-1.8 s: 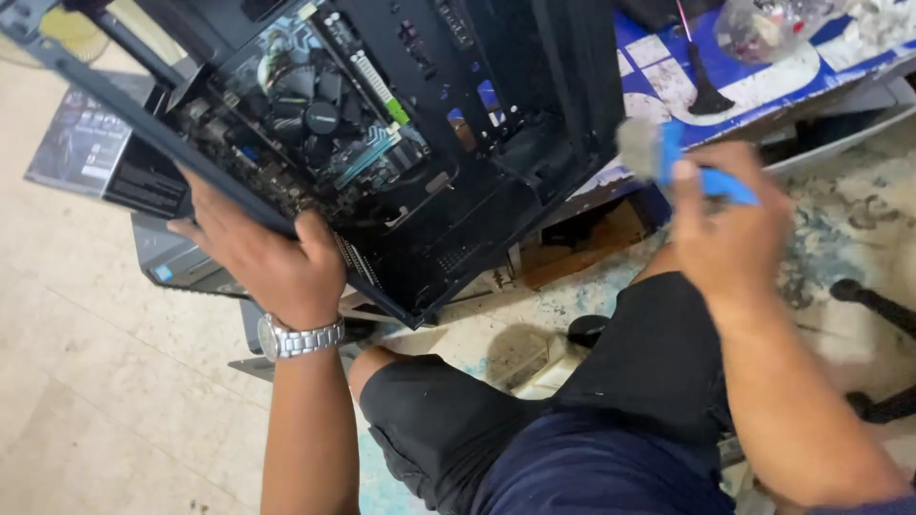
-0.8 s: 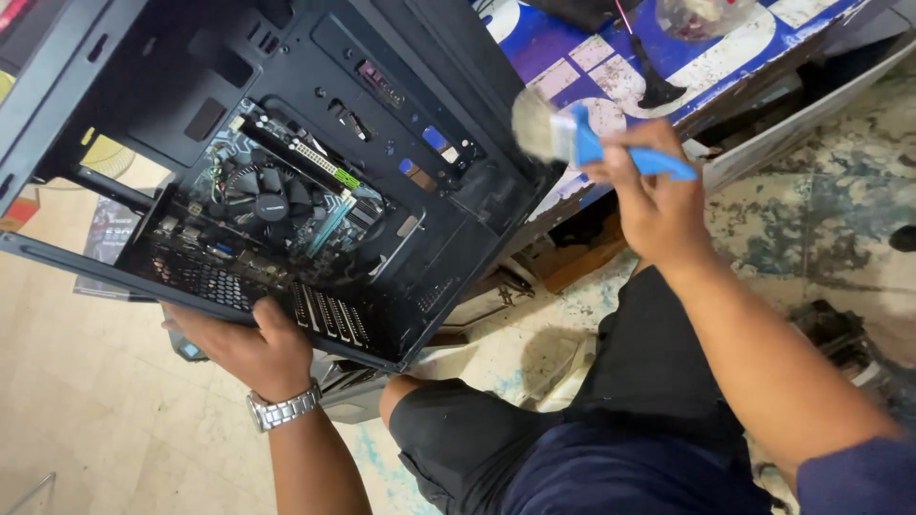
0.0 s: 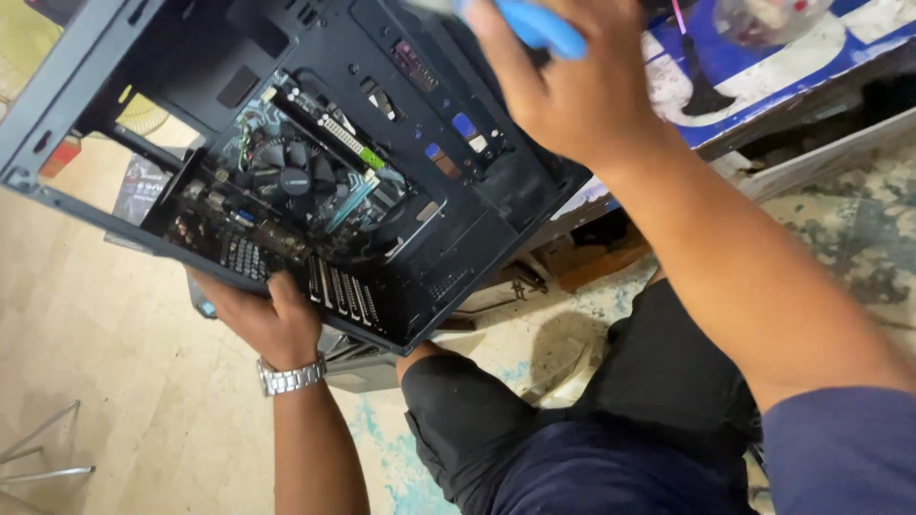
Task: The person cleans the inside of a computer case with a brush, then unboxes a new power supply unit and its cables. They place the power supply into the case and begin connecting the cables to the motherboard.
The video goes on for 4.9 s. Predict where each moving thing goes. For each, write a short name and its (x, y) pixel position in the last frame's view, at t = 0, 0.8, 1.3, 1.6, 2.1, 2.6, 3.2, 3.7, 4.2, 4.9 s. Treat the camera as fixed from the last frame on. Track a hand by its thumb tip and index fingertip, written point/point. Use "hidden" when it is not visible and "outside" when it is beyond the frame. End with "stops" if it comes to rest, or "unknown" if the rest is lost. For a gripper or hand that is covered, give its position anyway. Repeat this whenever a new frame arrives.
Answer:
black computer case: (322, 136) (332, 148) (305, 173) (302, 190) (286, 195) (301, 196) (328, 203) (353, 204) (347, 206) (380, 194)
blue-handled paintbrush: hidden (562, 260) (559, 231) (451, 171) (433, 224) (383, 246) (382, 293) (410, 271) (422, 351) (424, 316)
left hand: (274, 276)/(180, 244) (275, 273)/(194, 256) (274, 286)/(184, 260) (293, 283)/(174, 259) (284, 277)/(166, 263) (297, 275)/(175, 258) (294, 271)/(184, 250) (286, 272)/(192, 252) (273, 270)/(182, 247) (273, 259)/(177, 238)

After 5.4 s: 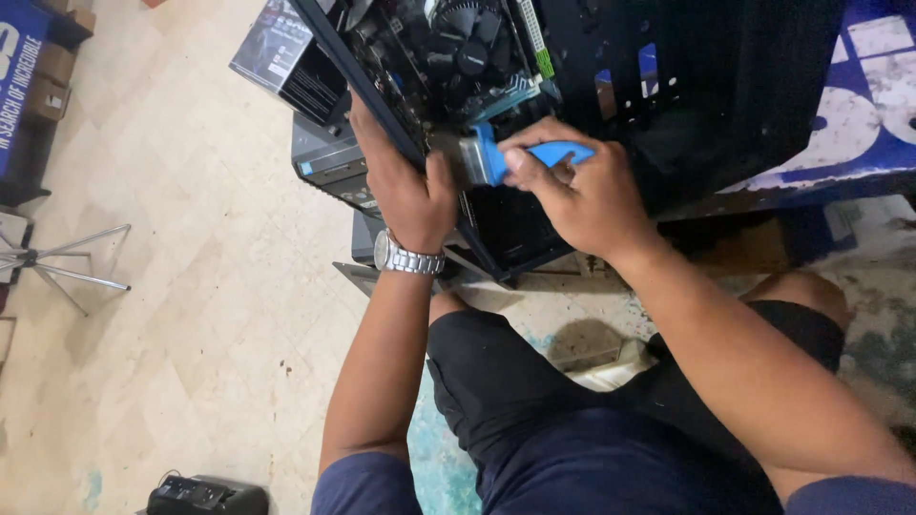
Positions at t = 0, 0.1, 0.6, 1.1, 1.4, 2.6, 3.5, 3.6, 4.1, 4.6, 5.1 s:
black computer case: (565, 64) (562, 49) (556, 40) (554, 51) (566, 57) (554, 70) (550, 65) (551, 60) (563, 55) (564, 68) (562, 84)
blue-handled paintbrush: (504, 156) (504, 179) (512, 185) (521, 155) (520, 148) (512, 215) (495, 215) (508, 202) (522, 204) (496, 195) (531, 218)
left hand: (432, 149)/(360, 91) (432, 156)/(360, 90) (433, 157)/(367, 89) (428, 155)/(361, 88) (436, 175)/(373, 114) (427, 184)/(363, 127) (418, 183)/(357, 129) (419, 179)/(359, 124) (417, 139)/(356, 79) (423, 131)/(356, 77) (431, 146)/(361, 76)
right hand: (511, 166)/(507, 170) (511, 167)/(502, 167) (519, 149)/(520, 164) (521, 141)/(516, 151) (499, 156)/(502, 163) (506, 243)/(483, 227) (480, 222)/(462, 206) (490, 208)/(469, 184) (515, 187)/(517, 199) (474, 198)/(487, 199) (525, 207)/(550, 220)

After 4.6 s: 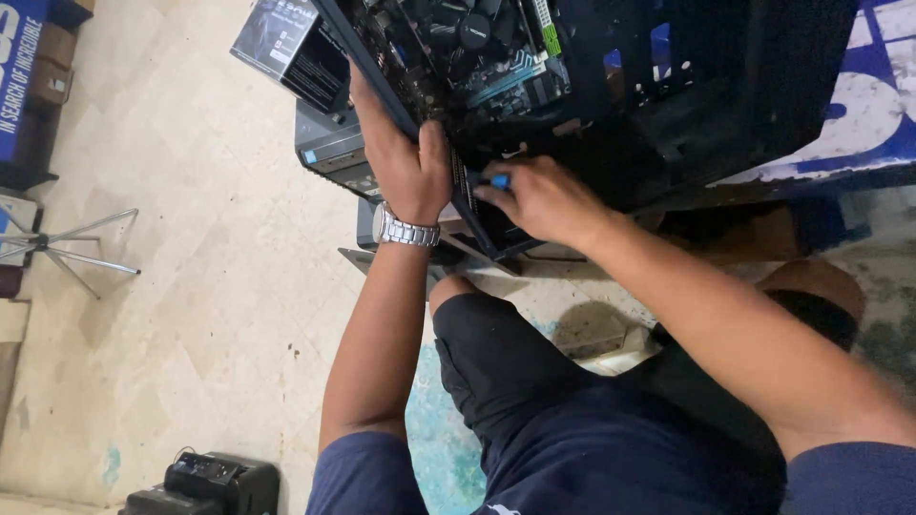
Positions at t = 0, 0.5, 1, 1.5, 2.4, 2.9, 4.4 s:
black computer case: (572, 50) (567, 69) (536, 41) outside outside (552, 14) (697, 78)
blue-handled paintbrush: (501, 182) (534, 208) (570, 263) outside outside stops
left hand: (425, 117)/(357, 61) (435, 132)/(361, 60) (436, 138)/(353, 64) (429, 141)/(364, 66) (432, 134)/(370, 61) (445, 140)/(353, 63) (457, 226)/(489, 211)
right hand: (478, 186)/(491, 186) (530, 196)/(555, 209) (611, 243)/(595, 247) outside outside (653, 185)/(674, 154) outside

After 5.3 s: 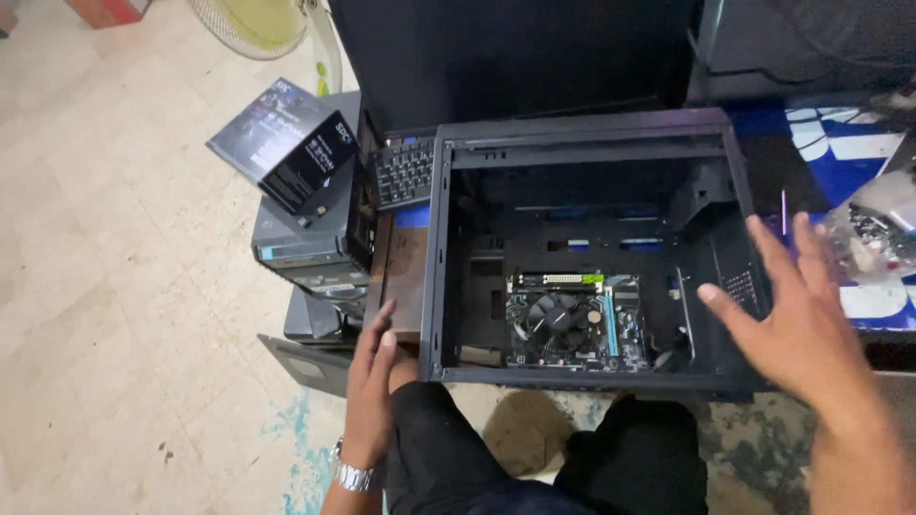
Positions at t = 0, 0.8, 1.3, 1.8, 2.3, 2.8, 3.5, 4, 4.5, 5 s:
SPC power supply box: (283, 146) (272, 144) (295, 148) (207, 74) (596, 113) (590, 238) (618, 161) (616, 204) (619, 216) (623, 203)
left hand: (392, 334)/(395, 301) (340, 137)/(316, 109) (294, 163)/(252, 102) (244, 122)/(74, 23) (569, 229)/(502, 93) (525, 300)/(604, 186) (585, 271)/(584, 63) (597, 287)/(580, 128) (573, 209)/(565, 146) (577, 241)/(606, 184)
right hand: (697, 288)/(756, 214) (654, 299)/(637, 246) (680, 284)/(675, 260) (671, 255)/(659, 237) (620, 181)/(637, 113) (652, 296)/(630, 159) (691, 184)/(599, 155) (695, 191)/(603, 194) (647, 186)/(633, 175) (686, 169)/(642, 197)

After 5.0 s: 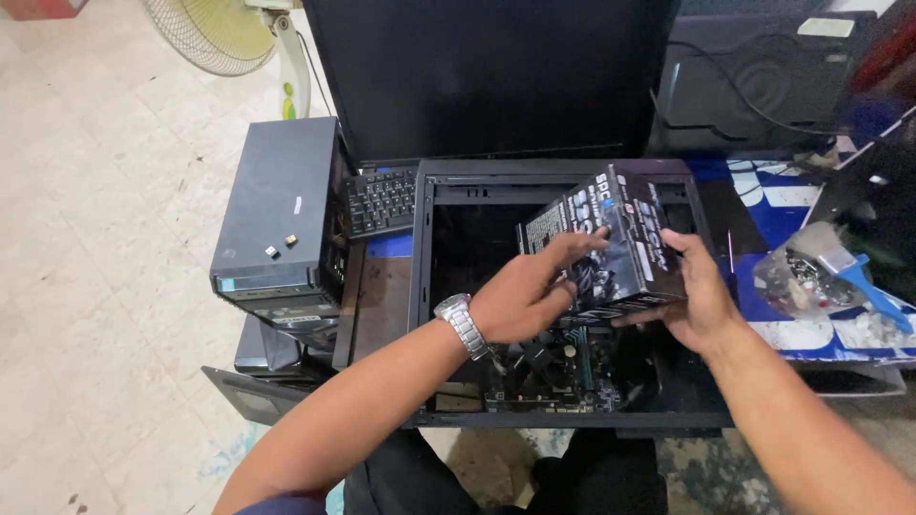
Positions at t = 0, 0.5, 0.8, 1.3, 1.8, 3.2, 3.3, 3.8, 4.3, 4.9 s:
SPC power supply box: (608, 246) (617, 229) (611, 206) (610, 207) (609, 199) (665, 192) (633, 181) (576, 218) (561, 210) (566, 185)
plastic-wrapped power supply unit: hidden hidden hidden hidden hidden hidden hidden hidden (627, 221) (606, 218)
left hand: (576, 289)/(604, 235) (595, 306)/(571, 189) (591, 290)/(549, 164) (563, 229)/(547, 157) (553, 217)/(542, 161) (573, 249)/(585, 255) (531, 221)/(544, 220) (527, 198)/(506, 155) (476, 177)/(501, 175) (449, 187)/(481, 170)
right hand: (671, 219)/(626, 241) (609, 314)/(647, 212) (599, 293)/(656, 177) (595, 290)/(653, 217) (587, 258)/(623, 189) (696, 252)/(845, 149) (745, 248)/(772, 163) (635, 234)/(651, 202) (708, 196)/(751, 175) (657, 262)/(662, 215)

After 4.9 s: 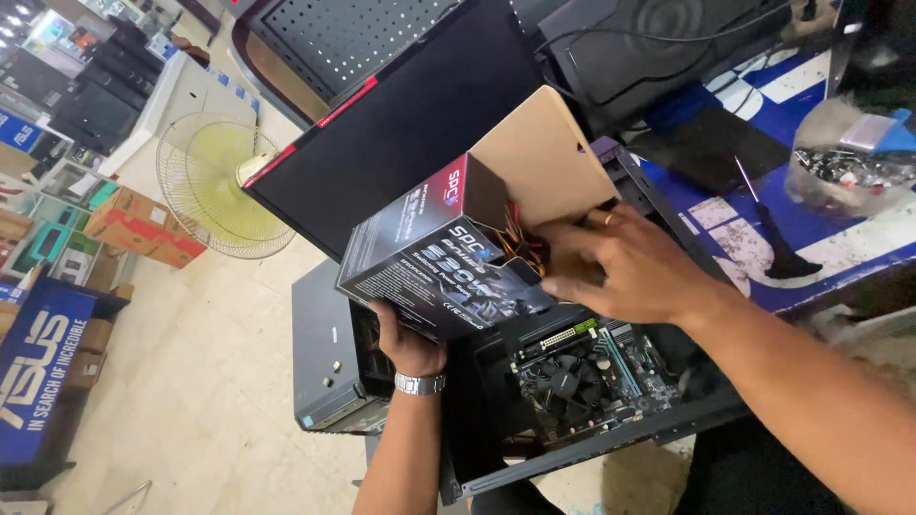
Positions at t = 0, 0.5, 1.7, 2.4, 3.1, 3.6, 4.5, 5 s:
SPC power supply box: (451, 250) (488, 256) (508, 256) (501, 268) (462, 295) (448, 295) (442, 297) (293, 294)
plastic-wrapped power supply unit: (527, 246) hidden hidden hidden hidden hidden (624, 166) (612, 145)
left hand: (370, 295)/(398, 265) (425, 310)/(421, 267) (449, 314)/(440, 263) (428, 341)/(377, 266) (432, 337)/(370, 267) (413, 324)/(367, 261) (367, 321)/(338, 264) (227, 364)/(254, 321)
right hand: (546, 282)/(538, 235) (560, 278)/(544, 250) (580, 289)/(562, 241) (568, 298)/(556, 234) (595, 292)/(564, 221) (574, 249)/(554, 179) (616, 215)/(597, 147) (686, 152)/(631, 108)

